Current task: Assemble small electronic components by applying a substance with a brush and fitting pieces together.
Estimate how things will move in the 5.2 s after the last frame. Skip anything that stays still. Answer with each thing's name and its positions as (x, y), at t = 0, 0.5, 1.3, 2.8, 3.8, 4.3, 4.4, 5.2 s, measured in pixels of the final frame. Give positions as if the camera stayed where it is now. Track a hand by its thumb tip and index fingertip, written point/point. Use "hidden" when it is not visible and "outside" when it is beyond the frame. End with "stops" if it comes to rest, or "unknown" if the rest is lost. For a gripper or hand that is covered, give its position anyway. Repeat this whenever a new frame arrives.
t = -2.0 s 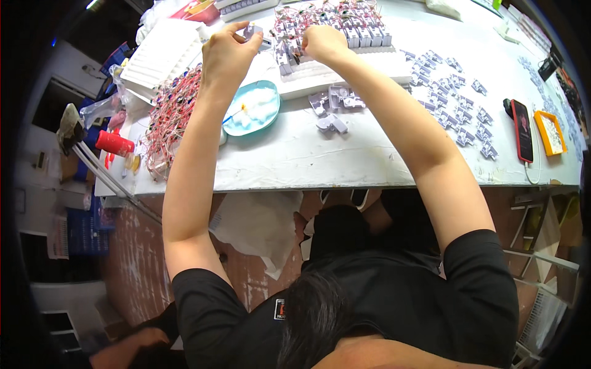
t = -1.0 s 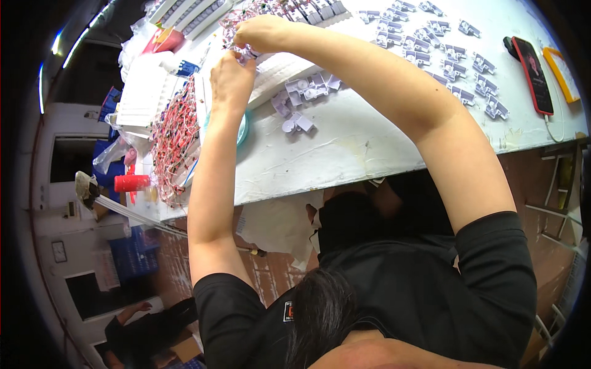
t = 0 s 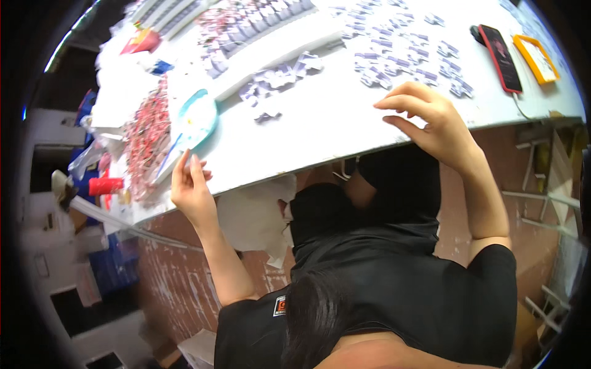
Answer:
small blue-capped motor with wires and speaker: hidden hidden hidden (143, 169) (131, 188) (142, 185) (142, 180) (146, 205)
left hand: (193, 159)/(188, 150) (225, 156)/(210, 145) (122, 213)/(116, 211) (149, 170)/(140, 164) (126, 189)/(127, 181) (147, 179)/(143, 178) (145, 175)/(143, 175) (146, 201)/(148, 205)
right hand: (391, 120)/(381, 106) (382, 90)/(390, 74) (371, 121)/(360, 95) (373, 115)/(364, 92) (372, 118)/(363, 96) stops

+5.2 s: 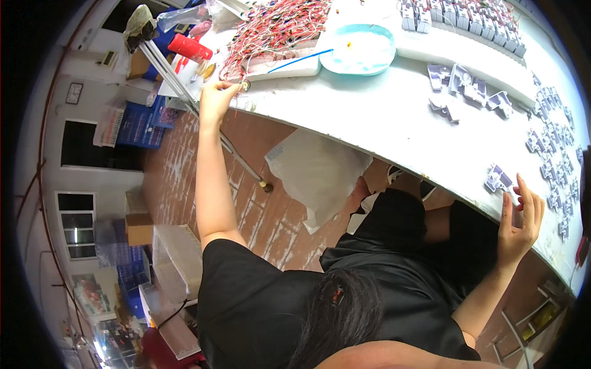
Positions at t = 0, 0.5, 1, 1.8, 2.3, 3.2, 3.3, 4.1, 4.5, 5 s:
lavender plastic housing base: (498, 178) (498, 178) (498, 178) (498, 178) (498, 178) (498, 178) (498, 178) (498, 178) (498, 178) (479, 177)
small blue-capped motor with wires and speaker: (233, 88) (253, 85) (250, 96) (205, 82) (484, 119) (497, 216) (497, 216) (496, 224) (531, 180) (488, 174)
left hand: (237, 84)/(234, 88) (257, 83)/(255, 87) (253, 88)/(251, 90) (183, 51)/(203, 42) (513, 158)/(515, 133) (492, 228)/(500, 197) (491, 229)/(501, 199) (485, 228)/(492, 201) (480, 182)/(504, 153) (466, 189)/(490, 142)
right hand: (508, 194)/(519, 174) (509, 194)/(518, 175) (511, 193)/(518, 174) (522, 205)/(532, 194) (512, 205)/(522, 179) (495, 231)/(511, 226) (496, 231)/(510, 225) (501, 235)/(511, 224) (528, 193)/(533, 185) (493, 187)/(495, 175)

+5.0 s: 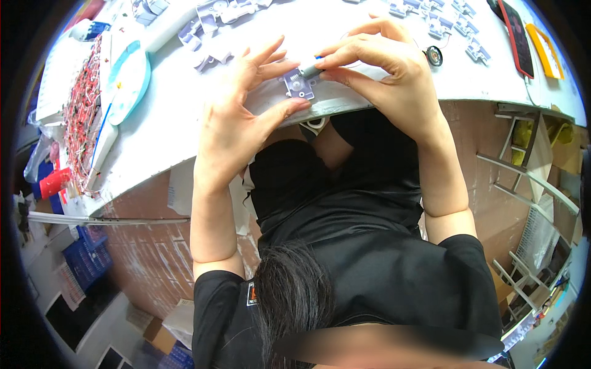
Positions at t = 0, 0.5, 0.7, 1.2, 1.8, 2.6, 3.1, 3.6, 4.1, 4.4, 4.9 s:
lavender plastic housing base: (298, 84) (298, 85) (300, 86) (300, 87) (300, 89) (304, 90) (295, 72) stops
small blue-capped motor with wires and speaker: (313, 69) (312, 72) (316, 69) (314, 69) (316, 72) (325, 69) (314, 69) (304, 59) (310, 53) stops
lavender plastic housing cover: (212, 58) (212, 58) (212, 58) (212, 58) (212, 58) (212, 58) (212, 58) (212, 58) (216, 51) (248, 43) (286, 63)
left hand: (304, 105)/(284, 36) (303, 104)/(296, 45) (303, 103)/(309, 60) (296, 104)/(305, 67) (297, 103)/(310, 63) (301, 100)/(330, 64) (289, 92)/(303, 55) (202, 72)/(206, 53) (208, 71)/(200, 51) (240, 68)/(225, 43) (265, 92)/(259, 60)
right hand: (333, 76)/(322, 63) (336, 78)/(326, 64) (349, 61)/(334, 48) (355, 65)/(351, 58) (351, 73)/(345, 63) (356, 75)/(347, 64) (338, 76)/(332, 58) (319, 61)/(316, 54) (297, 60)/(301, 42) (280, 53)/(274, 28) (316, 54)/(303, 35)

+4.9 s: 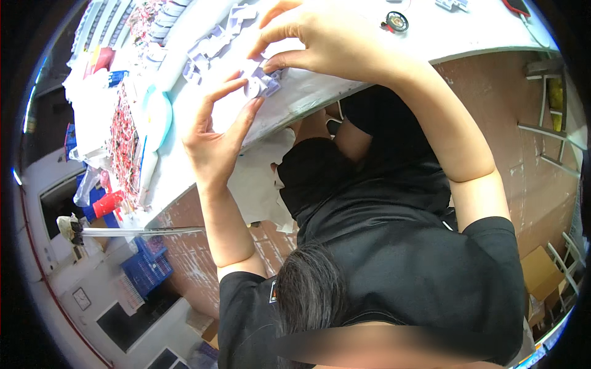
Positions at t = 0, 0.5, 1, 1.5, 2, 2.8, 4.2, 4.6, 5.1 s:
lavender plastic housing base: (271, 87) (271, 87) (271, 87) (271, 87) (271, 87) (257, 65) (159, 21) (137, 28) (118, 35)
small blue-capped motor with wires and speaker: (275, 62) (275, 62) (275, 62) (275, 62) (275, 62) (272, 52) (176, 14) (153, 18) (134, 23)
lavender plastic housing cover: (255, 79) (252, 88) (252, 88) (253, 89) (259, 82) (247, 58) (142, 13) (122, 24) (106, 36)
left hand: (256, 104)/(241, 81) (247, 108)/(232, 84) (245, 108)/(230, 87) (247, 110)/(234, 89) (254, 109)/(252, 90) (253, 76)/(239, 56) (152, 20)/(147, 4) (113, 20)/(108, 20) (107, 35)/(97, 41)
right hand: (272, 64)/(258, 53) (284, 18)/(285, 9) (281, 22)/(287, 7) (280, 28)/(281, 10) (289, 45)/(277, 35) (276, 56)/(267, 44) (285, 24)/outside (245, 22)/(247, 12) (171, 36)/(170, 32)

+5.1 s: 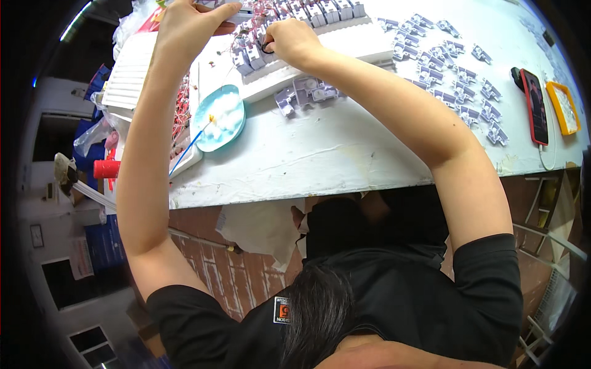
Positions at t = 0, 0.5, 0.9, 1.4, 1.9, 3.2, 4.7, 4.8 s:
lavender plastic housing base: (238, 16) (240, 25) (240, 33) (238, 34) (240, 40) (253, 37) (261, 53) (259, 54)
small blue-capped motor with wires and speaker: (249, 14) (249, 24) (249, 32) (249, 35) hidden hidden hidden hidden
lavender plastic housing cover: (231, 7) (232, 17) (233, 24) (232, 26) (233, 31) (247, 28) hidden hidden
left hand: (230, 6)/(212, 3) (233, 14)/(214, 11) (239, 23)/(228, 18) (241, 28)/(228, 21) (240, 33)/(228, 27) (256, 27)/(240, 19) (268, 45)/(254, 41) (265, 46)/(251, 43)
right hand: (267, 49)/(267, 44) (269, 46)/(268, 44) (266, 46)/(271, 42) (264, 43)/(268, 41) (264, 44)/(263, 44) (271, 55)/(262, 53) (266, 35)/(270, 38) (258, 30)/(260, 29)

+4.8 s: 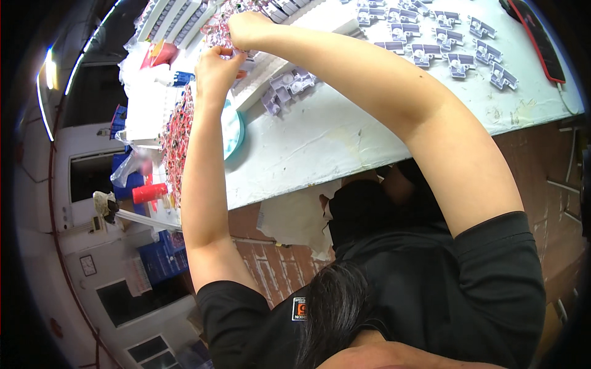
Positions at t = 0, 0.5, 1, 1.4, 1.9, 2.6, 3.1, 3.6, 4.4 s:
left hand: (245, 55)/(233, 55) (248, 52)/(243, 53) (241, 53)/(234, 60) (220, 99)/(214, 95) (233, 137)/(231, 128) (230, 140)/(227, 130) (235, 140)/(231, 130) stops
right hand: (236, 42)/(238, 39) (215, 34)/(222, 34) (246, 57)/(250, 47) (262, 60)/(267, 50) (263, 50)/(271, 52) (273, 46)/(279, 44) (243, 28)/(243, 24) (258, 42)/(267, 34) (245, 39)/(250, 31)

